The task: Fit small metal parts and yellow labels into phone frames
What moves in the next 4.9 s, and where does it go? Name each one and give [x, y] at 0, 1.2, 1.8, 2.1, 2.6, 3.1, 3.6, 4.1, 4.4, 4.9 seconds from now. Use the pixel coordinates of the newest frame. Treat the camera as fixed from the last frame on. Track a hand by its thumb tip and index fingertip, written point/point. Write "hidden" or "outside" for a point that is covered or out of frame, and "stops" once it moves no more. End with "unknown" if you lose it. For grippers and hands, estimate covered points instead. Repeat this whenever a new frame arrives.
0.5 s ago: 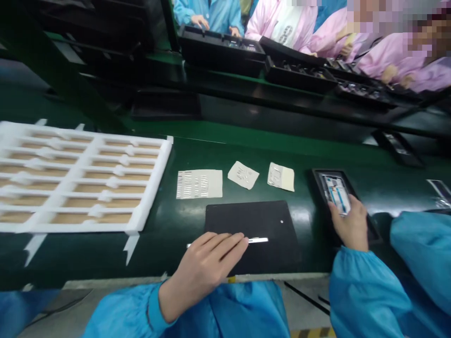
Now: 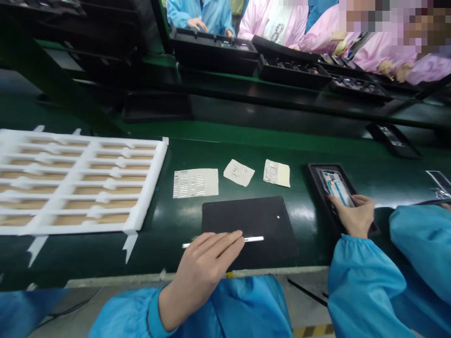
phone frame with yellow tab: [225, 242] [225, 234] [196, 224] [196, 225] [196, 226] [198, 226] [198, 226] [201, 225] [201, 225] [223, 238]
phone frame in clear film: [336, 189] [275, 219] stops
black plastic tray: [341, 200] [306, 140] [211, 115] stops
left hand: [232, 246]/[243, 242] [220, 222]/[232, 219] [202, 206]/[209, 202] [202, 206]/[208, 204] [203, 207]/[209, 204] [204, 207]/[210, 205] [203, 208]/[209, 206] [201, 208]/[207, 206] [201, 210]/[209, 207] [218, 244]/[230, 232]
right hand: [332, 196]/[354, 196] [311, 164]/[317, 152] [191, 176]/[190, 180] [196, 177]/[190, 182] [201, 164]/[199, 169] [188, 174]/[188, 178] [192, 159]/[190, 164] [231, 168]/[236, 167] [246, 207]/[245, 200] [249, 233]/[250, 235]

